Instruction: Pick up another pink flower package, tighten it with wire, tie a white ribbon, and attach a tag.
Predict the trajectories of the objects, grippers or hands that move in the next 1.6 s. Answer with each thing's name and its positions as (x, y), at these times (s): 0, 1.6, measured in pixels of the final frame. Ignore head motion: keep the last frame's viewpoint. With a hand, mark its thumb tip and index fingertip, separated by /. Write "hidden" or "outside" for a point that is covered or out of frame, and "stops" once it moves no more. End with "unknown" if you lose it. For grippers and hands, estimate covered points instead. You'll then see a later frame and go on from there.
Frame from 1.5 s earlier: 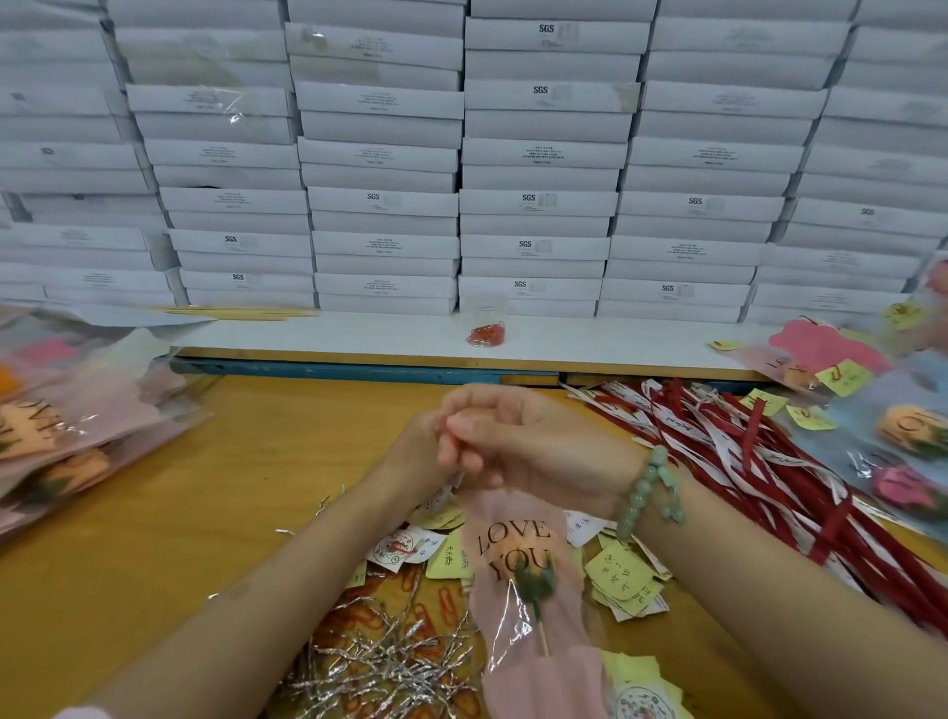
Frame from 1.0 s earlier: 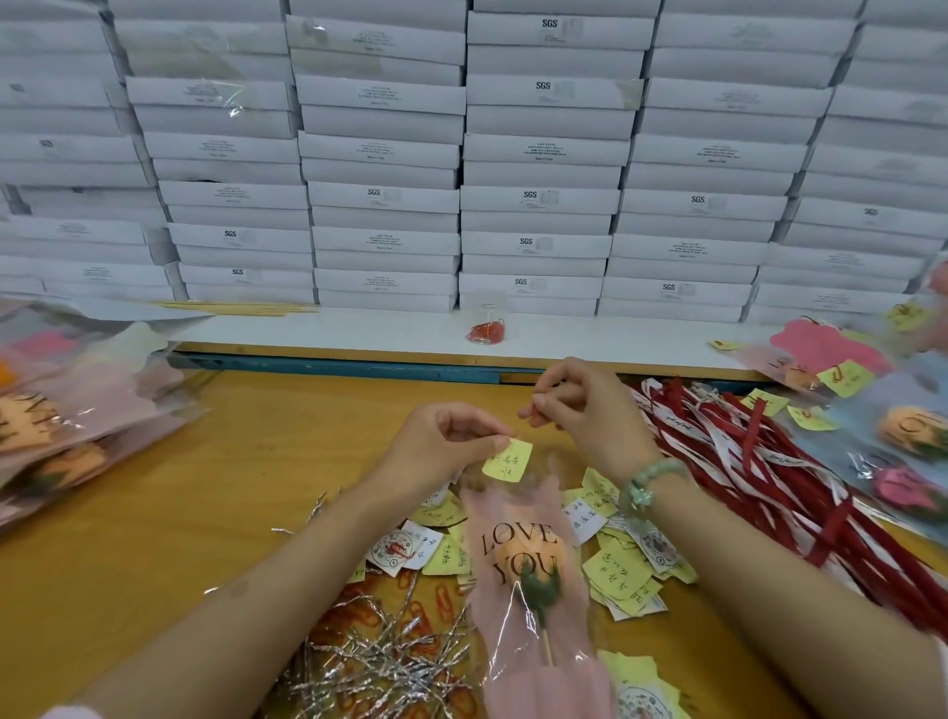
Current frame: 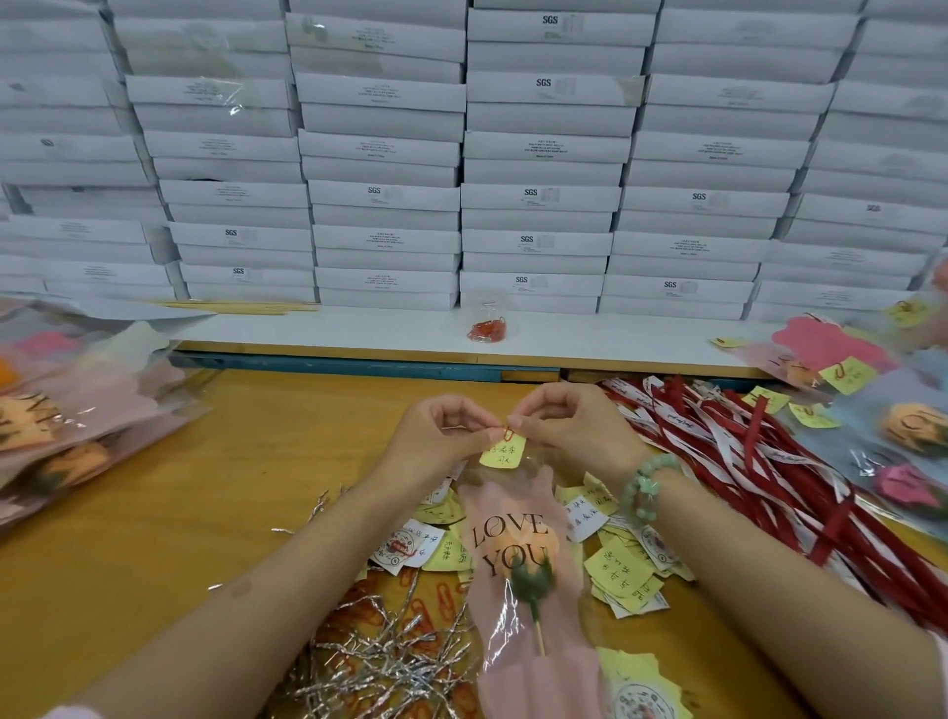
pink wrapped rose package: (526, 611) (549, 577)
yellow paper tag: (504, 451) (564, 365)
red paper clip: (508, 434) (566, 362)
left hand: (505, 436)/(499, 428) outside/(592, 630)
right hand: (504, 420)/(508, 422) (565, 337)/(567, 332)

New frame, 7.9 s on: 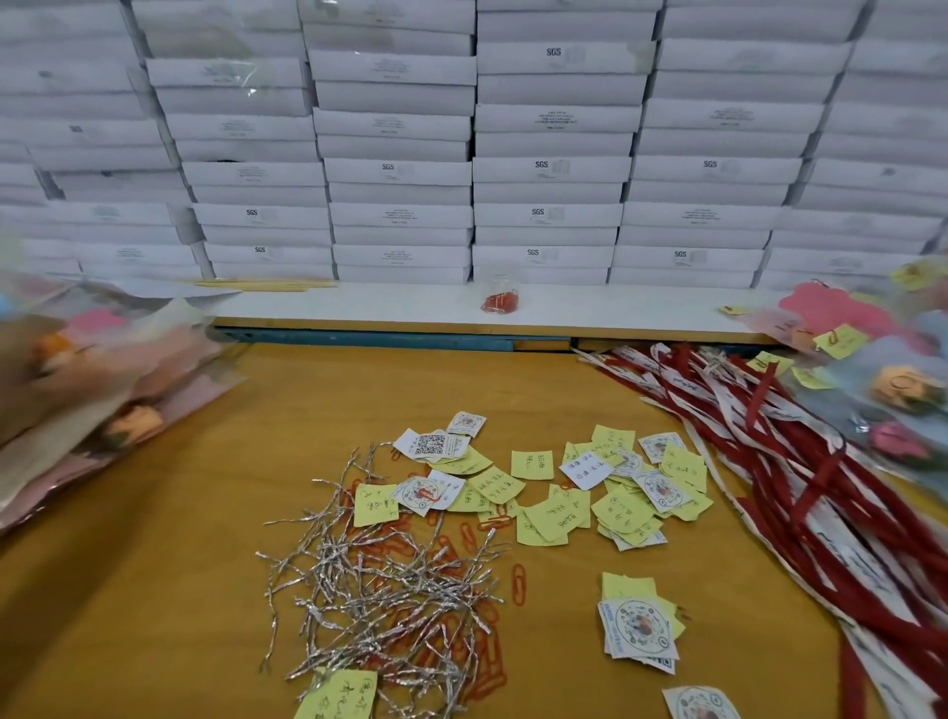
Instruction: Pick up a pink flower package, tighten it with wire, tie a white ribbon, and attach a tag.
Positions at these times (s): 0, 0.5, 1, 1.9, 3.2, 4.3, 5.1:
pink wrapped peach rose package: hidden hidden hidden (552, 475) (536, 475) stops

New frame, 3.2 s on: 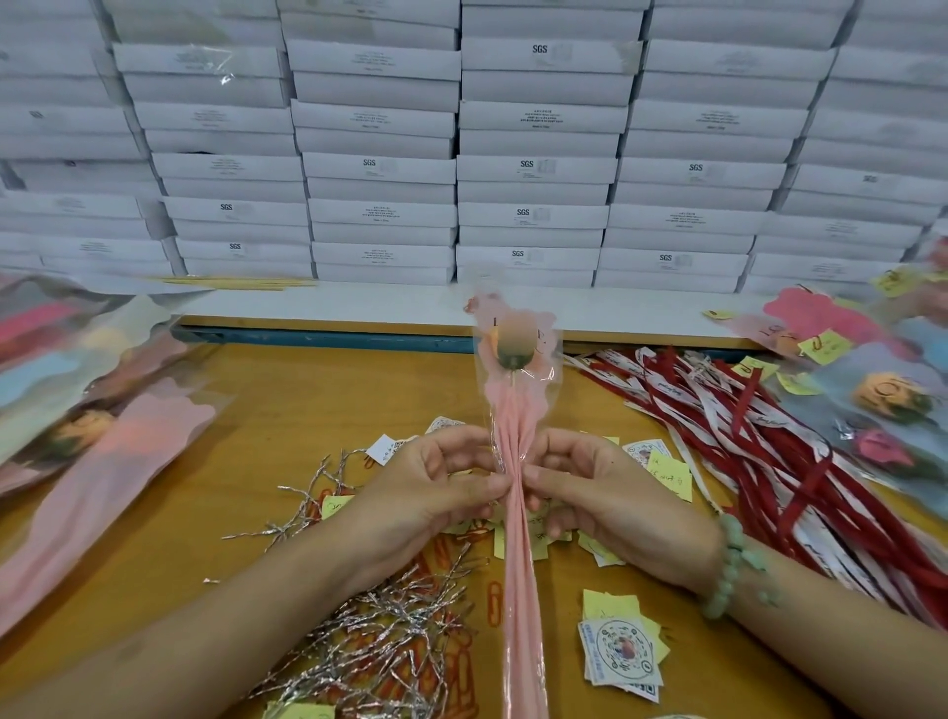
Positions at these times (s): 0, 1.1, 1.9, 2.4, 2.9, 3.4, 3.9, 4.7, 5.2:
silver twist tie wire: hidden hidden hidden hidden (459, 475) (473, 452) (476, 463) (491, 454) (507, 455)
left hand: (509, 485)/(518, 443) (517, 482)/(522, 442) (510, 482)/(526, 458) (513, 484)/(534, 452) (518, 486)/(532, 463) (501, 476)/(511, 444) (500, 480)/(503, 454) (501, 452)/(509, 448) (495, 463)/(507, 456)
right hand: (517, 476)/(505, 477) (518, 481)/(493, 472) (510, 461)/(520, 450) unknown

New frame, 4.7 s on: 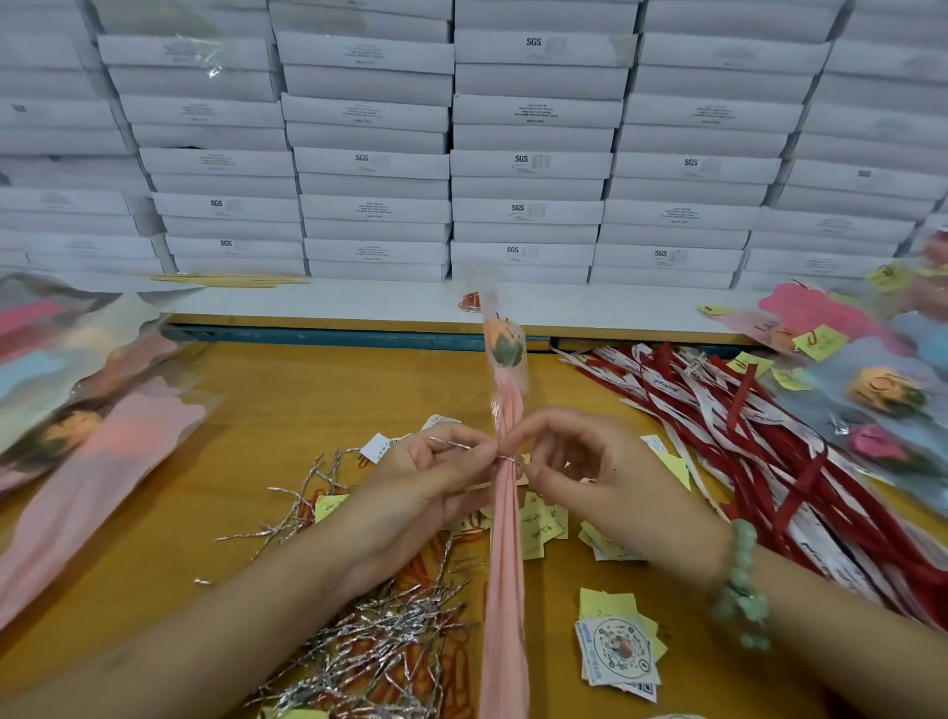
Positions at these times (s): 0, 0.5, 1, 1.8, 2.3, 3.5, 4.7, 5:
silver twist tie wire: (486, 452) (502, 453) (504, 457) (511, 469) (503, 474) (509, 470) (511, 459) (510, 459)
left hand: (496, 450)/(504, 446) (490, 461)/(502, 454) (491, 464)/(503, 458) (521, 453)/(513, 459) (507, 470)/(507, 458) (502, 459)/(507, 447) stops
right hand: (523, 467)/(503, 450) (524, 478)/(491, 455) (512, 475)/(494, 442) (514, 477)/(505, 454) (511, 475)/(513, 464) (511, 493)/(514, 469) (518, 452)/(522, 445) (518, 451)/(533, 445)

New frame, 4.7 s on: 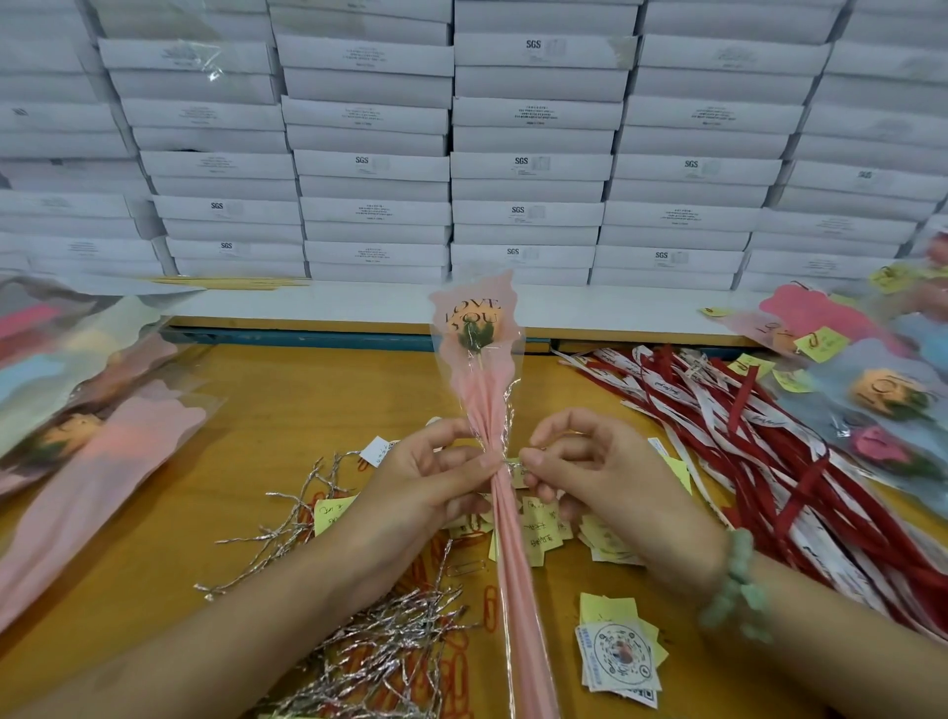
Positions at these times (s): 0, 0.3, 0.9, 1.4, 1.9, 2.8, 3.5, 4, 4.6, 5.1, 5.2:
white printed ribbon: hidden hidden hidden hidden hidden hidden (708, 399) (766, 231) (531, 361) (499, 473) (503, 474)
left hand: (506, 458)/(512, 435) (505, 462)/(513, 439) (500, 458)/(508, 432) (502, 456)/(509, 433) (503, 461)/(510, 441) (515, 473)/(516, 453) (512, 476)/(513, 464) (512, 475)/(516, 460) (518, 472)/(522, 459) (513, 465)/(522, 440) (517, 467)/(528, 440)
right hand: (518, 456)/(522, 449) (518, 454)/(533, 449) (510, 469)/(505, 470) (514, 469)/(511, 470) (514, 474)/(504, 462) (521, 451)/(514, 461) (707, 387)/(711, 396) (780, 223)/(774, 225) (566, 374)/(527, 370) (503, 470)/(516, 467) (509, 466)/(502, 459)

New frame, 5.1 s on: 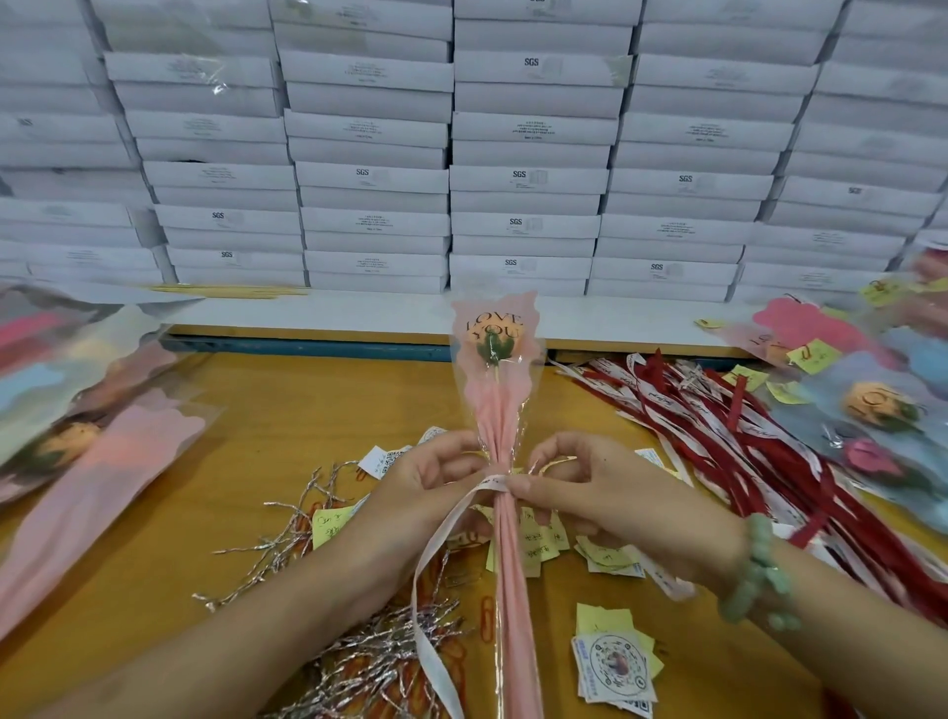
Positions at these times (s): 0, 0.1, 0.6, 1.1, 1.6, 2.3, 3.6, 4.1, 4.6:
pink wrapped peach rose package: (505, 501) (506, 500) (488, 501) (486, 501) (431, 482) (373, 386) (530, 515) (492, 551) (492, 551)
silver twist tie wire: hidden hidden hidden hidden hidden (404, 320) (516, 489) (497, 537) hidden
white printed ribbon: (496, 483) (500, 484) (503, 489) (515, 489) (511, 446) (577, 469) (476, 498) (458, 453) (502, 496)
left hand: (510, 476)/(519, 451) (514, 478)/(525, 451) (517, 451)/(541, 482) (516, 468)/(529, 481) (472, 416)/(478, 428) (387, 317)/(428, 310) (478, 504)/(431, 523) (451, 363)/(486, 418) (516, 543)/(540, 510)
right hand: (500, 480)/(513, 477) (506, 477)/(499, 469) (506, 477)/(503, 462) (510, 468)/(502, 479) (578, 431)/(596, 458) (613, 429)/(627, 448) (514, 478)/(506, 503) (525, 445)/(558, 456) (558, 361)/(490, 403)

